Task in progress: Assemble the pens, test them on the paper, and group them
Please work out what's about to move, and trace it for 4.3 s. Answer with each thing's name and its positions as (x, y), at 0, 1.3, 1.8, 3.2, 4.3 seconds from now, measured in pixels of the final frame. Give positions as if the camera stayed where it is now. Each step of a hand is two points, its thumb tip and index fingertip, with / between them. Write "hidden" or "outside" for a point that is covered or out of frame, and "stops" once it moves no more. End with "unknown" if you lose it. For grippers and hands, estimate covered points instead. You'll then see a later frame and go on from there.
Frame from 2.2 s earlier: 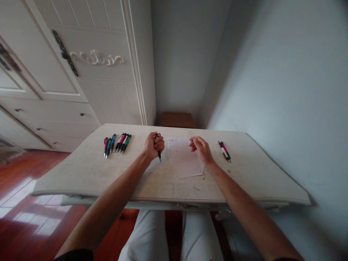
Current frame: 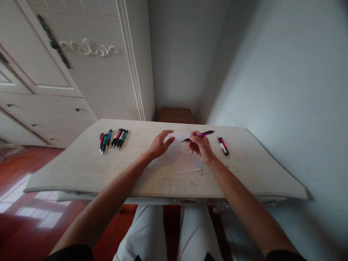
purple click pen with black grip: (198, 136) (196, 145) (192, 150) (192, 154) (193, 151)
left hand: (174, 138)/(174, 133) (172, 146)/(174, 143) stops
right hand: (188, 137)/(191, 138) (187, 146)/(187, 147) (182, 154)/(180, 154) (182, 158)/(180, 160) (184, 157)/(184, 159)

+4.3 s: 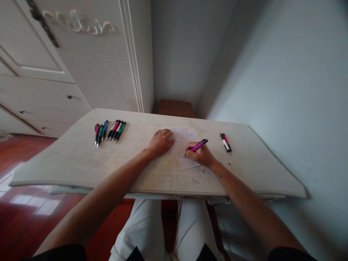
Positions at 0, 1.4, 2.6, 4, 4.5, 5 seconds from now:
purple click pen with black grip: (196, 147) (197, 146) (194, 146) (200, 136) stops
right hand: (186, 153)/(186, 155) (186, 151)/(185, 154) (183, 148)/(182, 150) (196, 135)/(199, 127) (196, 134)/(204, 123) (193, 136)/(208, 124)

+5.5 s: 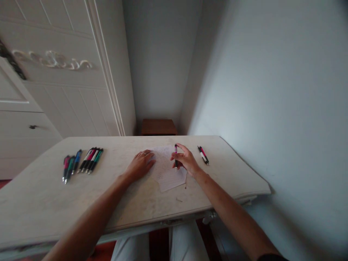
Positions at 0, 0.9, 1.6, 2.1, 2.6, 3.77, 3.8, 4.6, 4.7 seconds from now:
purple click pen with black grip: (176, 157) (188, 154) (211, 153) (209, 154) (207, 155) (207, 155) (207, 155) (215, 156) (215, 154)
right hand: (172, 153)/(176, 144) (187, 143)/(188, 148) (207, 144)/(208, 147) (205, 146)/(202, 148) (205, 147)/(202, 148) (205, 148)/(203, 147) (206, 148)/(203, 147) (216, 148)/(213, 148) (218, 148)/(216, 149)

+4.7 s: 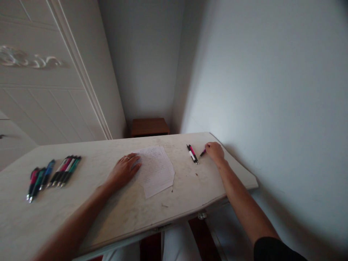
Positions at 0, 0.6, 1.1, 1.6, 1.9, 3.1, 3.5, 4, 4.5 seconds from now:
purple click pen with black grip: (204, 152) (200, 146) (198, 145) (197, 149) (197, 151) (196, 154) stops
left hand: (140, 164)/(139, 158) (139, 163)/(139, 158) (139, 164)/(140, 159) (139, 164)/(140, 159) (139, 164)/(140, 159) (139, 163)/(139, 159) (139, 163)/(139, 159) (131, 159)/(133, 156) (75, 183)/(67, 175)
right hand: (207, 145)/(206, 147) (206, 146)/(207, 150) (203, 147)/(202, 148) (200, 152)/(199, 152) (199, 155)/(199, 155) (198, 149)/(194, 146) (198, 147)/(194, 145) (200, 147)/(197, 145) (199, 148)/(197, 147)

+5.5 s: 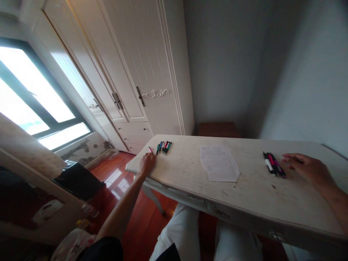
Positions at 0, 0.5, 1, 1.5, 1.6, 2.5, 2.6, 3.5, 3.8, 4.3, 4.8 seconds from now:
pink-red click pen with black grip: (152, 150) (149, 152) (149, 153) (172, 150) (180, 151) (211, 143) (212, 142) (203, 144) (206, 145) (215, 147) (214, 148)
right hand: (288, 160)/(285, 159) (287, 160)/(285, 158) (287, 159)/(284, 158) (287, 159)/(284, 158) (287, 159)/(284, 157) (222, 143)/(223, 151) (219, 142)/(221, 150) (214, 151)/(213, 146) (219, 146)/(218, 148) (227, 142)/(232, 154) (226, 143)/(228, 153)

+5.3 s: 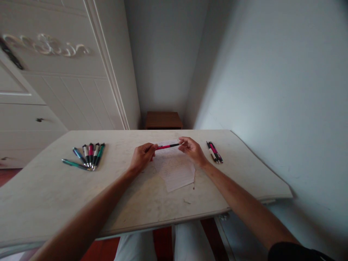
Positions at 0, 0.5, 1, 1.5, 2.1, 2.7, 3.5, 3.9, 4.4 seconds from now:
left hand: (158, 146)/(155, 156) (157, 146)/(154, 154) (156, 146)/(156, 149) (156, 147)/(157, 149) (158, 147)/(160, 146) (156, 145)/(156, 157) (159, 148)/(158, 151) stops
right hand: (179, 146)/(178, 141) (180, 147)/(180, 145) (193, 145)/(187, 145) (191, 139)/(189, 138) (178, 148)/(177, 155) (179, 149)/(177, 153) (178, 150)/(180, 150) stops

